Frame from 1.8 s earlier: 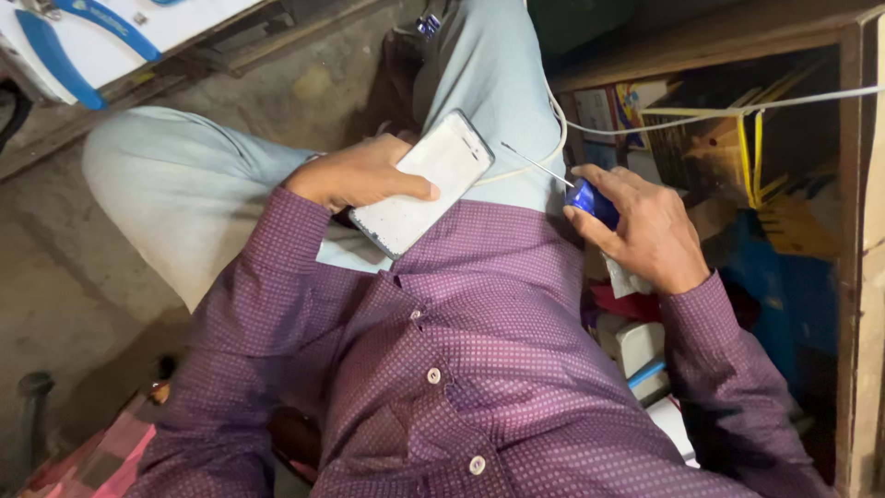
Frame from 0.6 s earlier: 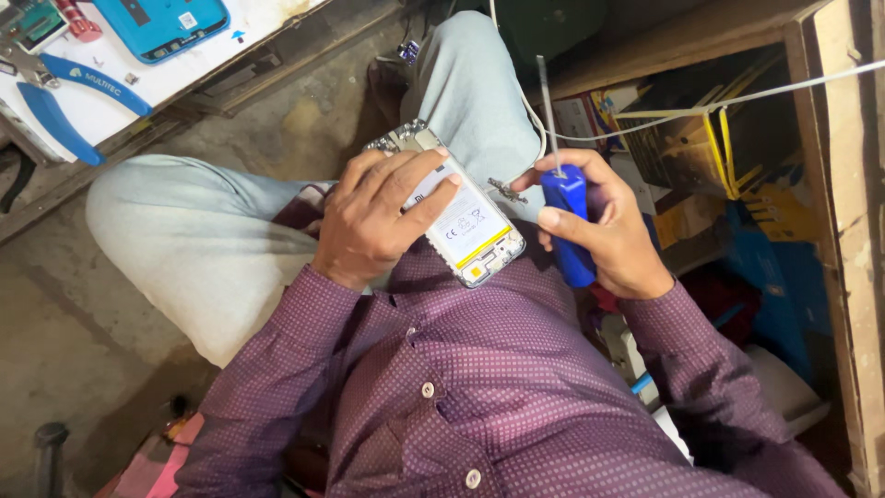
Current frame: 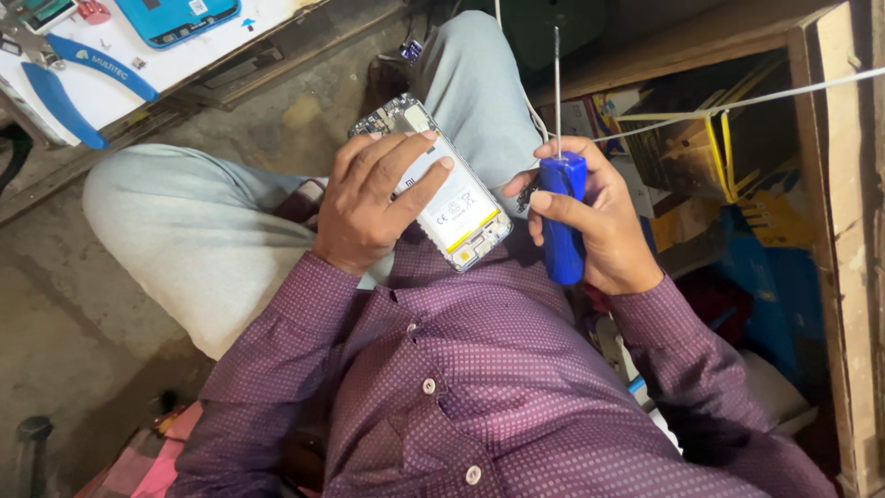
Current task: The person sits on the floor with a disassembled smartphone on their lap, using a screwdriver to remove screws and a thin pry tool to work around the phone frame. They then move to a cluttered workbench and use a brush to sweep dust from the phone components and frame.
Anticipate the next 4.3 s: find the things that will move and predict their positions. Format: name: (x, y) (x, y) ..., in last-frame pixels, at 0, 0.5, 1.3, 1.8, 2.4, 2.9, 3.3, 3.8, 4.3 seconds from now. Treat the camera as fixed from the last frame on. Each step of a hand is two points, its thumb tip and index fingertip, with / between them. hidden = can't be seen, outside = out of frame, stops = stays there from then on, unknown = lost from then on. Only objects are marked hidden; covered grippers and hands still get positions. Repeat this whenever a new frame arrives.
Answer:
disassembled smartphone frame: (431, 183) (421, 170) (423, 171) (418, 153) (381, 127) (379, 126) (382, 126) (388, 125) (390, 126)
blue-handled electric screwdriver tool: (561, 208) (557, 241) (531, 225) (520, 213) (483, 195) (486, 192) (483, 192) (489, 190) (490, 188)
left hand: (426, 187)/(444, 161) (414, 172)/(432, 145) (425, 182)/(439, 154) (402, 145)/(337, 102) (435, 194)/(404, 143) (438, 195)/(394, 135) (435, 189)/(394, 135) (440, 188)/(403, 133) (445, 190)/(410, 132)
right hand: (537, 201)/(545, 155) (526, 260)/(537, 207) (490, 229)/(511, 177) (487, 209)/(506, 159) (443, 187)/(465, 138) (447, 180)/(468, 132) (440, 184)/(463, 133) (451, 185)/(471, 132) (449, 184)/(470, 131)

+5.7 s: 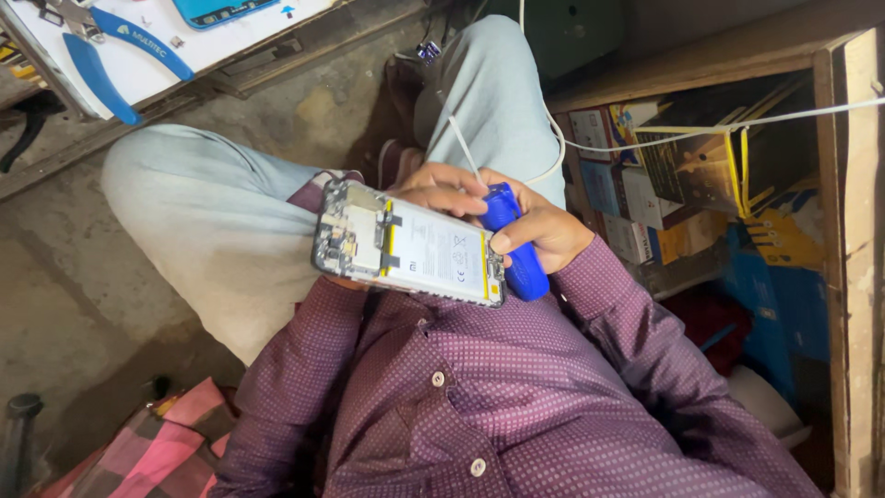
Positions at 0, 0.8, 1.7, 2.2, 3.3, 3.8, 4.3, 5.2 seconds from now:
disassembled smartphone frame: (411, 245) (365, 145) (229, 155) (204, 165) (223, 163) stops
blue-handled electric screwdriver tool: (510, 232) (529, 217) (432, 202) (409, 214) (401, 211) stops
left hand: (449, 227)/(486, 203) (424, 182)/(415, 160) (302, 118)/(283, 106) (276, 114)/(248, 105) (296, 120)/(274, 109) (304, 128)/(280, 116) (300, 124)/(273, 112) (299, 120)/(277, 111)
right hand: (489, 245)/(459, 189) (538, 156)/(496, 157) (413, 194)/(411, 179) (394, 219)/(390, 189) (380, 204)/(371, 183) (375, 196)/(365, 174) (361, 194)/(350, 175) (366, 193)/(351, 178)

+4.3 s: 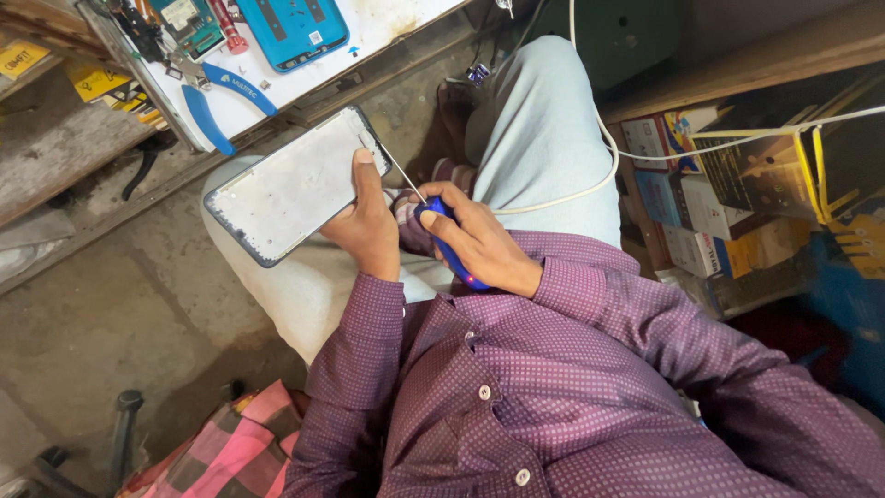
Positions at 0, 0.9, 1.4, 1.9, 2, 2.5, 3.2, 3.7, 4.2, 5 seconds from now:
disassembled smartphone frame: (296, 185) (295, 181) (304, 171) (389, 143) (392, 142) (400, 143) (410, 145) stops
blue-handled electric screwdriver tool: (442, 227) (446, 227) (496, 206) (573, 205) (574, 210) (567, 210) (563, 206) (561, 206) (552, 203) (544, 195)
left hand: (360, 147)/(337, 138) (359, 144)/(341, 138) (371, 150)/(352, 136) (441, 177)/(438, 159) (446, 180)/(445, 169) (452, 184)/(450, 171) (454, 191)/(455, 171) (455, 193)/(456, 175) (456, 195)/(457, 174) (461, 194)/(462, 180)
right hand: (415, 209)/(405, 192) (419, 208)/(406, 194) (477, 181)/(464, 157) (558, 220)/(562, 179) (558, 223)/(560, 181) (549, 224)/(554, 183) (543, 219)/(547, 179) (543, 216)/(548, 178) (533, 212)/(537, 172) (524, 205)/(529, 166)

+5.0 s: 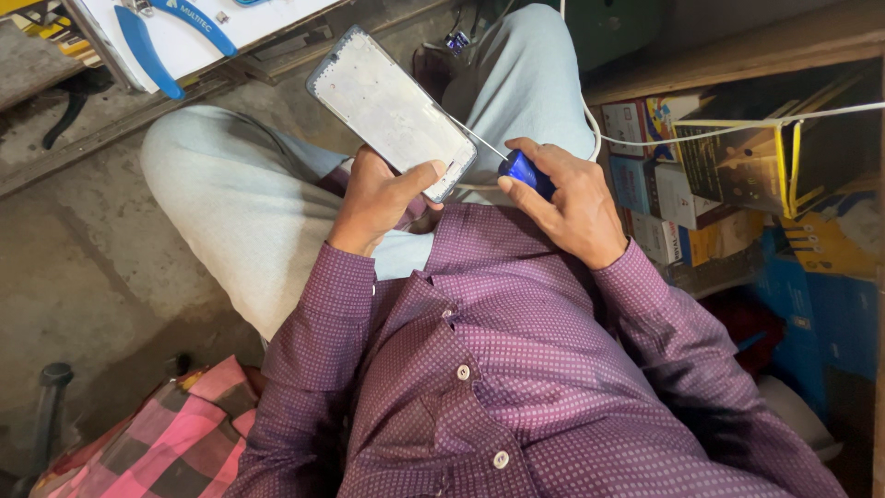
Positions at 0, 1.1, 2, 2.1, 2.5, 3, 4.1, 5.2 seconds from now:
disassembled smartphone frame: (391, 113) (398, 115) (407, 119) (408, 120) (380, 113) (354, 109) (366, 114) (393, 117)
blue-handled electric screwdriver tool: (524, 174) (514, 160) (505, 140) (504, 138) (546, 138) (543, 191) (513, 170) (479, 64)
left hand: (439, 167)/(440, 152) (442, 168)/(444, 152) (448, 174)/(447, 146) (449, 175)/(449, 149) (432, 157)/(432, 140) (416, 141)/(416, 125) (426, 150)/(426, 142) (442, 158)/(438, 142)
right hand: (503, 183)/(511, 142) (495, 168)/(501, 128) (486, 149)/(493, 108) (486, 147)/(493, 107) (526, 149)/(537, 111) (522, 200)/(529, 161) (493, 180)/(500, 142) (436, 61)/outside

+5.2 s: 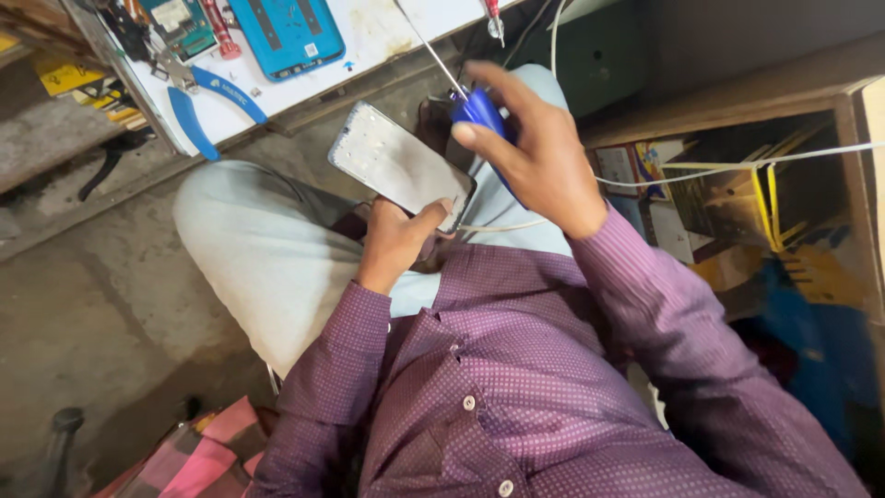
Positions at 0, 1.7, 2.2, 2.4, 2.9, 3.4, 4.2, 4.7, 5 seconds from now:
disassembled smartphone frame: (401, 166) (441, 179) (478, 195) stops
blue-handled electric screwdriver tool: (478, 118) outside hidden hidden hidden hidden hidden hidden hidden
thin metal tweezers: hidden hidden (602, 278) (590, 279) (581, 275) (581, 274) (572, 274) (561, 258) (547, 233)
left hand: (447, 201)/(443, 186) (481, 214)/(481, 198) (510, 241)/(510, 238) (505, 242)/(506, 241) (507, 241)/(504, 241) (508, 241)/(508, 244) (508, 241)/(510, 237) (507, 239)/(509, 236) (508, 243)/(507, 244)

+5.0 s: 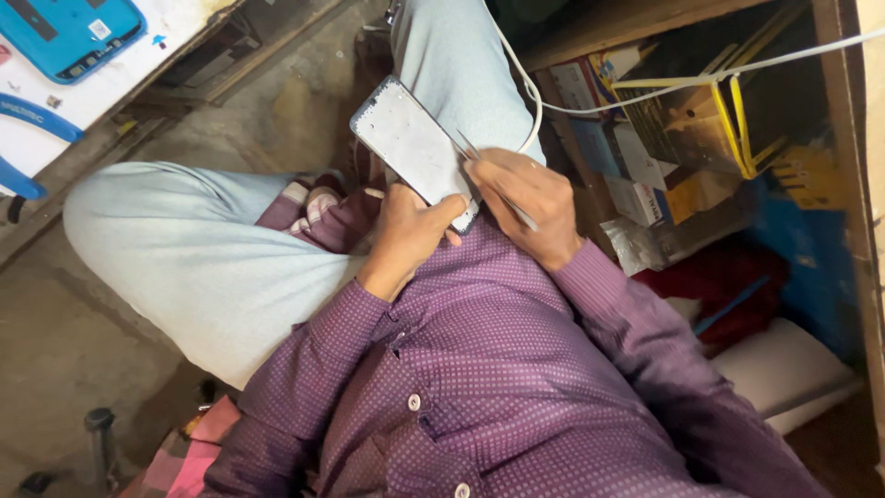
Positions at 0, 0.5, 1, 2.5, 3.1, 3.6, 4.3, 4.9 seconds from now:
disassembled smartphone frame: (415, 152) (416, 155) (414, 154) (416, 155) (459, 196) (470, 200) (456, 175) (413, 132)
thin metal tweezers: (498, 184) (509, 200) (493, 182) (499, 115) (526, 174) (536, 182) (544, 201) (511, 150)
left hand: (462, 198)/(463, 198) (461, 199)/(464, 188) (460, 198)/(464, 192) (458, 200)/(459, 189) (482, 239)/(491, 222) (492, 249)/(497, 240) (470, 245)/(473, 226) (455, 194)/(458, 176)
right hand: (482, 182)/(475, 165) (489, 190)/(482, 175) (472, 177)/(467, 159) (461, 98)/(454, 75) (503, 161)/(500, 143) (514, 171)/(510, 152) (525, 185)/(523, 154) (487, 127)/(480, 96)

